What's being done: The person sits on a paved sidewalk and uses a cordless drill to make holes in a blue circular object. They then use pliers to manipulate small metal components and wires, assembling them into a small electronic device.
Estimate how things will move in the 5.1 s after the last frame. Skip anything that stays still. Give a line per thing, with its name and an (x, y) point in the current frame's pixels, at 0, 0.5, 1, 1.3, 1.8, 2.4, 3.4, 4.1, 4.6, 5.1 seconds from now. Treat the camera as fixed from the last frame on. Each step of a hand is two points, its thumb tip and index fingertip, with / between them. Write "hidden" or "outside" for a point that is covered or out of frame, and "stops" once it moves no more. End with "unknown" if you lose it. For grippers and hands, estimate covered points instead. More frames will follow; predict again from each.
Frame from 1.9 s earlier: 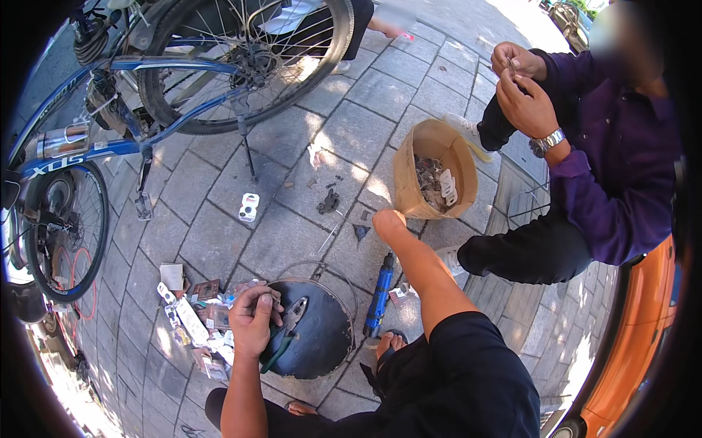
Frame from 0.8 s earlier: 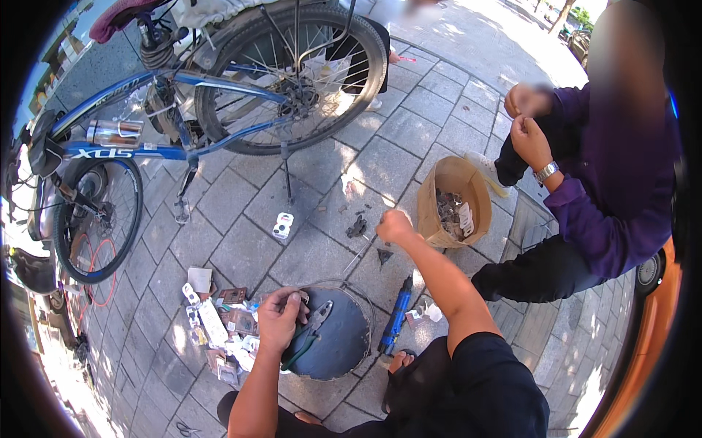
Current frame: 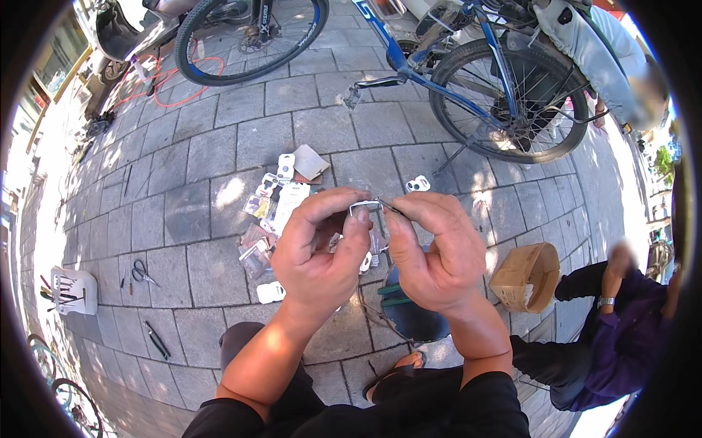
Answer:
bent metal spring clip: (365, 205) (325, 220) (322, 230) (321, 233) (317, 230) (315, 221) (325, 233) (321, 235) (318, 241) (318, 248)
small metal pin: (387, 206) (339, 216) (330, 226) (330, 230) (324, 225) (325, 215) (340, 228) (325, 230) (325, 237) (326, 242)
left hand: (363, 220)/(352, 196) (326, 236)/(312, 217) (316, 241)/(308, 232) (318, 246)/(311, 240) (317, 245)/(310, 244) (316, 240)/(303, 216) (322, 244)/(324, 227) (312, 242)/(314, 225) (310, 250)/(315, 236) (308, 256)/(313, 244)
right hand: (395, 221)/(403, 201) (350, 233)/(355, 216) (339, 239)/(347, 229) (337, 240)/(348, 238) (333, 237)/(336, 231) (335, 227)/(336, 220) (350, 219)/(347, 241) (335, 231)/(332, 230) (339, 227)/(332, 242) (331, 240)/(331, 258)

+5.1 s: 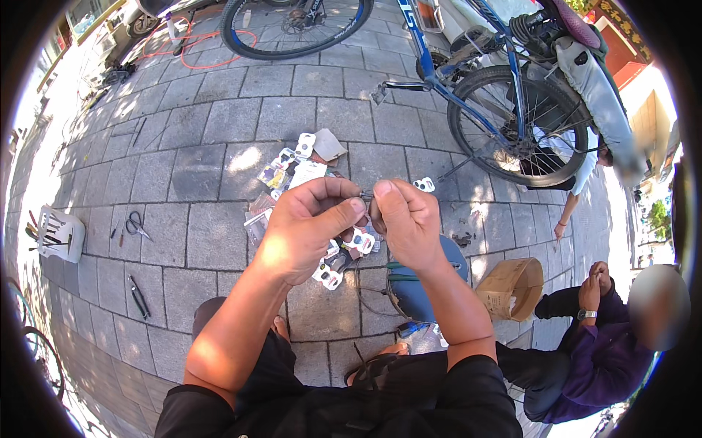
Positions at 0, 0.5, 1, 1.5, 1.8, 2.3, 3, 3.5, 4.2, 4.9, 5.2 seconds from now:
bent metal spring clip: (364, 197) (357, 199) (356, 202) (357, 197) (353, 195) (355, 192) (354, 194) (346, 189) (345, 187) (348, 196) (341, 191)
small metal pin: (371, 194) (362, 193) (360, 197) (362, 193) (359, 190) hidden hidden (353, 188) hidden hidden (345, 188)
left hand: (356, 201)/(359, 194) (346, 201)/(349, 195) (347, 205)/(350, 199) (351, 200)/(350, 194) (348, 200)/(347, 194) (352, 200)/(345, 192) (354, 205)/(345, 192) (340, 196)/(342, 189) (334, 192)/(339, 191) (337, 193)/(343, 190) (332, 192)/(338, 190)
right hand: (377, 192)/(371, 210) (368, 201)/(369, 196) (367, 199)/(365, 211) (374, 184)/(365, 201) (369, 190)/(362, 195) (368, 183)/(357, 190) (366, 178)/(351, 194) (364, 179)/(355, 201) (359, 183)/(356, 208) (359, 185)/(352, 205) (354, 193)/(352, 189)

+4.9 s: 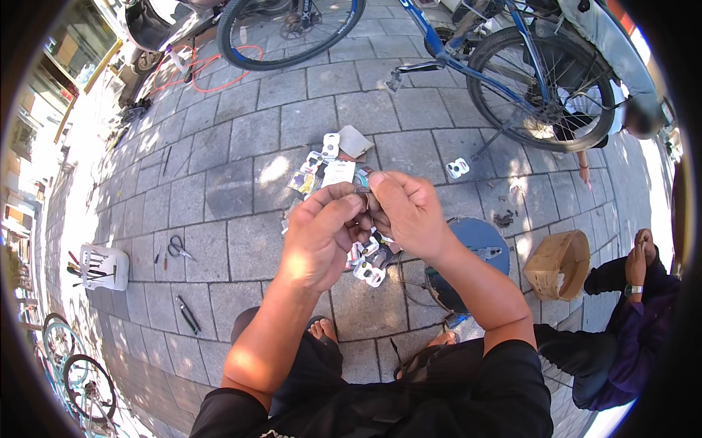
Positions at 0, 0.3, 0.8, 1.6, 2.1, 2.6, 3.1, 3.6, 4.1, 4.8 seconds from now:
green-handled pliers: (432, 272) (432, 272) (432, 272) (432, 272) (432, 272) (432, 272) (432, 272) (442, 267) (431, 291) (421, 269)
bent metal spring clip: (363, 198) (355, 194) (356, 194) (431, 230) (455, 253) (461, 243) (464, 235) (471, 227) (462, 227) (454, 221)
small metal pin: hidden (359, 190) (371, 173) hidden hidden hidden hidden hidden hidden hidden
left hand: (350, 197)/(358, 193) (345, 196)/(352, 193) (340, 194)/(357, 190) (420, 221)/(426, 227) (453, 244)/(451, 249) (460, 235)/(457, 241) (462, 225)/(461, 234) (468, 216)/(465, 225) (459, 215)/(456, 223) (451, 215)/(449, 221)
right hand: (373, 185)/(369, 206) (368, 194)/(366, 190) (380, 182)/(380, 173) (493, 234)/(493, 235) (500, 302)/(500, 304) (468, 326)/(472, 327) (489, 285)/(485, 292) (453, 271)/(449, 290) (437, 305)/(443, 295) (433, 295)/(446, 280)

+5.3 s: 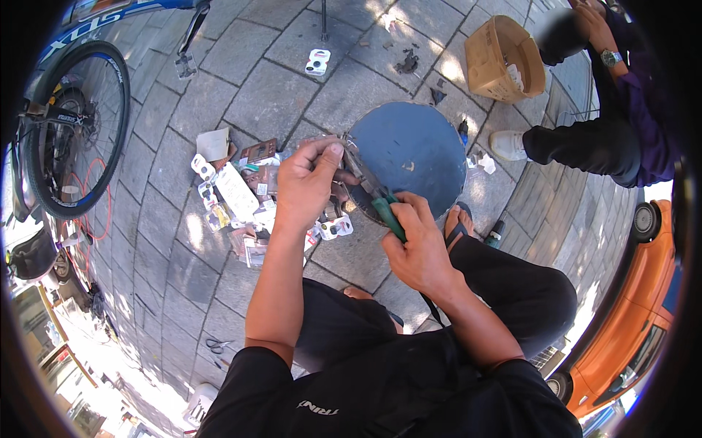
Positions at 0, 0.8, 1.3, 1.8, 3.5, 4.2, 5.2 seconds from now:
green-handled pliers: (371, 187) (379, 192) (374, 196) (369, 197) (343, 261) (359, 241) (370, 239)
teal cordless drill: (494, 235) (494, 235) (494, 235) (494, 235) (502, 239) (576, 208) (436, 241)
bent metal spring clip: (346, 139) (350, 144) (353, 156) (348, 141) hidden (350, 205) (362, 205)
left hand: (337, 145)/(343, 144) (346, 154)/(353, 150) (345, 159)/(350, 158) (393, 237)/(392, 215) (369, 278)/(366, 287) (374, 258)/(373, 268) (377, 257)/(372, 266)
right hand: (393, 233)/(393, 207) (399, 233)/(399, 211) (392, 237)/(397, 215) (383, 239)/(400, 215) (493, 258)/(500, 250) (565, 228)/(568, 212) (466, 254)/(459, 244)

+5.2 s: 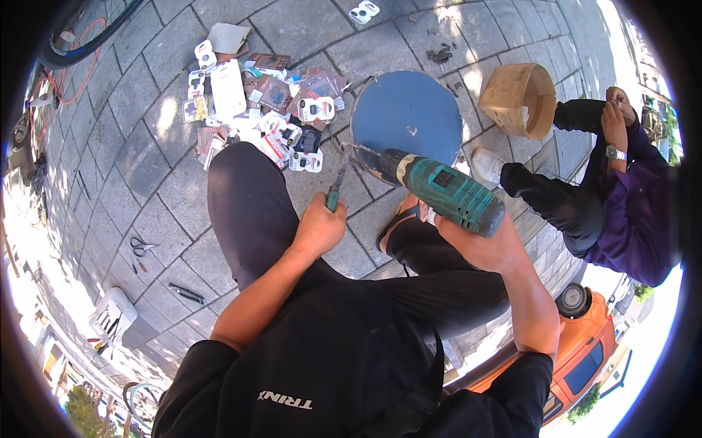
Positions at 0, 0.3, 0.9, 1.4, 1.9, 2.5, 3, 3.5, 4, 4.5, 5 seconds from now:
green-handled pliers: (337, 184) (337, 184) (349, 182) (358, 186) stops
teal cordless drill: (441, 188) (442, 185) (407, 176) (403, 187) (402, 190) (398, 189) (404, 183) (402, 186) (404, 182) (401, 186) (405, 180)
bent metal spring clip: (347, 148) (348, 147) (362, 151) (372, 155) stops
left hand: (342, 201)/(331, 209) (339, 202)/(328, 208) (343, 211)/(331, 209) (346, 219)/(335, 213) stops
right hand: (441, 222)/(437, 211) (442, 218)/(437, 205) (444, 199)/(445, 163) (462, 194)/(448, 159) (465, 184)/(451, 161) stops

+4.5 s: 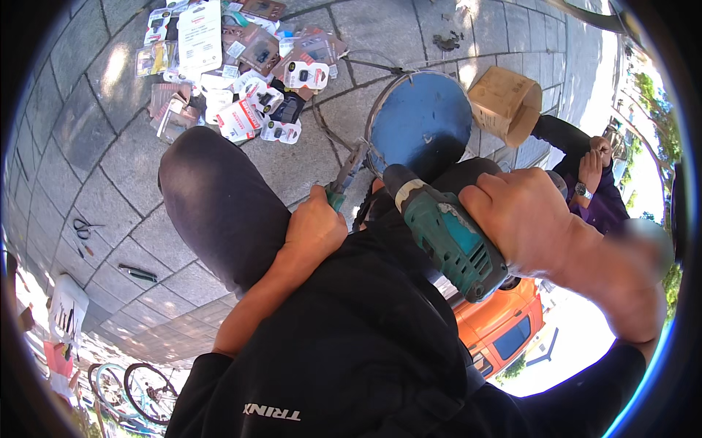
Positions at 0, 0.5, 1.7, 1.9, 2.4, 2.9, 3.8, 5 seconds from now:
green-handled pliers: (346, 177) (346, 178) (326, 156) (333, 169) (332, 269) (328, 150) (378, 130) (399, 134)
teal cordless drill: (446, 234) (452, 229) (489, 191) (537, 212) (437, 208) (401, 189) hidden hidden
bent metal spring clip: (367, 146) (367, 147) (363, 131) (362, 127) hidden hidden (419, 85) (454, 80)
left hand: (334, 211)/(321, 201) (334, 211)/(320, 200) (319, 185)/(305, 171) (329, 198)/(315, 184) (365, 248)/(363, 244) (347, 180)/(338, 172) (368, 165)/(359, 157) (390, 177)/(379, 161)
right hand: (487, 226)/(483, 206) (487, 227)/(483, 206) (497, 225)/(503, 211) (522, 235)/(525, 224) (427, 228)/(439, 217) (391, 209)/(396, 210) (439, 146)/(439, 141) (535, 149)/(499, 158)

